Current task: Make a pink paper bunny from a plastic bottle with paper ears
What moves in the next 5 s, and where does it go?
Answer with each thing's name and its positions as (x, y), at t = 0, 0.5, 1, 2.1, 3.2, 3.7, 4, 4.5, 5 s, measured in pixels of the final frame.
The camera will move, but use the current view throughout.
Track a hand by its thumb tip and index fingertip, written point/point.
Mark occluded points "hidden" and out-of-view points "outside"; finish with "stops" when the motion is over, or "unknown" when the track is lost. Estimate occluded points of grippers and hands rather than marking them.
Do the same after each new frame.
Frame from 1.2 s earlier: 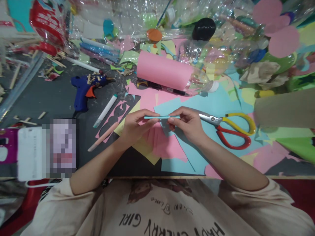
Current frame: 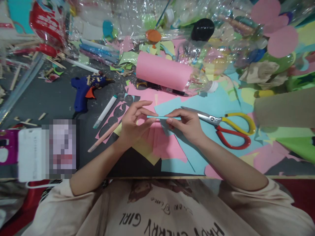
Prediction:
narrow folded light blue paper strip: (164, 118) (162, 120) (162, 120) (162, 118) (160, 118) (160, 118) (160, 118) (147, 96) (142, 98)
left hand: (159, 121)/(151, 104) (161, 123)/(162, 120) (161, 124)/(163, 121) (160, 121)/(159, 117) (160, 123)/(162, 118) (160, 121)/(164, 117) (160, 120)/(158, 118) (136, 96)/(134, 99) (147, 108)/(153, 107)
right hand: (163, 120)/(164, 121) (162, 122)/(162, 122) (162, 122)/(161, 123) (165, 122)/(160, 117) (169, 119)/(162, 115) (168, 118)/(163, 116) (168, 116)/(164, 116) (186, 101)/(184, 107) (161, 122)/(160, 114)

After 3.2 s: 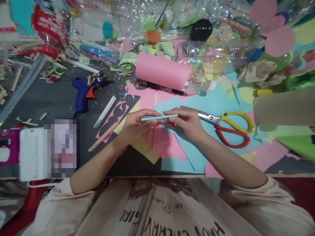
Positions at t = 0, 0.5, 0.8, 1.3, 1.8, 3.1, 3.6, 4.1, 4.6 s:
narrow folded light blue paper strip: (160, 117) (160, 117) (160, 117) (147, 96) (142, 97) stops
small light blue paper rectangle: (166, 108) (166, 108) (166, 108) (166, 108) (168, 111) (162, 131) stops
left hand: (160, 122)/(161, 117) (159, 120)/(163, 116) (160, 119)/(157, 117) (135, 96)/(134, 98) (146, 107)/(153, 107) (153, 115)/(159, 115) (159, 121)/(161, 111) (158, 119)/(161, 118) (157, 117)/(161, 118)
right hand: (168, 118)/(162, 114) (167, 117)/(163, 115) (167, 116)/(164, 116) (185, 100)/(183, 106) (160, 121)/(160, 114) (166, 116)/(162, 113) (163, 118)/(160, 115) (162, 119)/(162, 117) (164, 120)/(164, 118)

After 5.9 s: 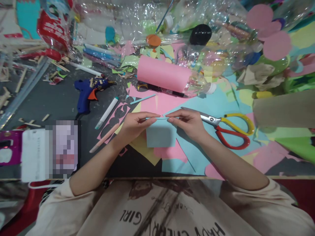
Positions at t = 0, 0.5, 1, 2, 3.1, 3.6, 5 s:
left hand: (157, 119)/(162, 119) (162, 123)/(162, 123) (157, 117)/(157, 118) (153, 116)/(154, 118) (159, 120)/(159, 123) (158, 121)/(159, 122) (159, 120)/(160, 118)
right hand: (165, 120)/(164, 119) (163, 122)/(162, 123) (165, 119)/(167, 122) (174, 112)/(174, 114) (165, 121)/(166, 121) (164, 120)/(164, 121) (163, 121)/(162, 121)

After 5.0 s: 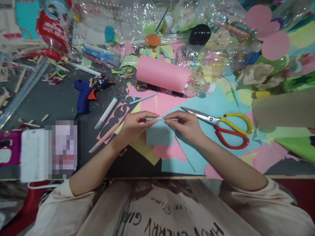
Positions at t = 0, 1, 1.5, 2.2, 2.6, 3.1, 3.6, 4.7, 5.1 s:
left hand: (159, 120)/(159, 118) (157, 118)/(155, 122) (159, 119)/(155, 120) (157, 119)/(157, 123) (158, 119)/(161, 120) (158, 119)/(160, 118) (158, 120)/(160, 120) (160, 124)/(165, 126) (160, 124)/(165, 125)
right hand: (163, 120)/(161, 121) (163, 118)/(162, 119) (165, 119)/(164, 120) (163, 121)/(162, 121) (164, 121)/(163, 120) (164, 121)/(163, 120) (162, 123)/(161, 115) (162, 124)/(162, 130) (161, 125)/(161, 129)

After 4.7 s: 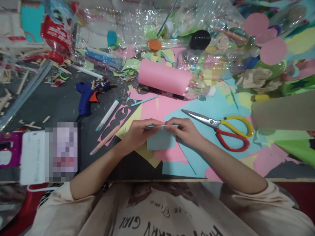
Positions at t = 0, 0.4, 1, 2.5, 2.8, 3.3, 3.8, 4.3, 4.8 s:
small light blue paper rectangle: (161, 137) (161, 137) (162, 137) (162, 134) (162, 134) (162, 134) (161, 134) (161, 131) (161, 131)
left hand: (161, 126)/(165, 128) (161, 126)/(166, 127) (163, 127)/(164, 125) (163, 125)/(162, 127) (163, 126)/(162, 127) (162, 126)/(163, 126) (161, 126)/(163, 128) (161, 123)/(159, 123) (162, 124)/(161, 126)

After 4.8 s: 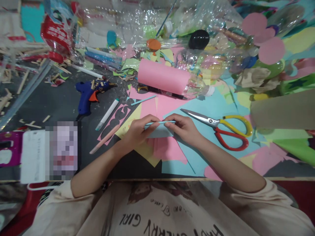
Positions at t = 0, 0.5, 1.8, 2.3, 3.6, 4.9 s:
small light blue paper rectangle: (160, 130) (160, 131) (167, 130) (174, 131) (170, 131) (169, 127)
left hand: (161, 123)/(160, 125) (161, 125)/(160, 125) (159, 132)/(167, 124) (171, 150)/(174, 121) (164, 142)/(170, 116) (166, 144)/(167, 112)
right hand: (162, 123)/(163, 127) (162, 125)/(161, 125) (171, 122)/(168, 123) (170, 119)/(172, 125) (159, 127)/(171, 133) (163, 123)/(173, 134)

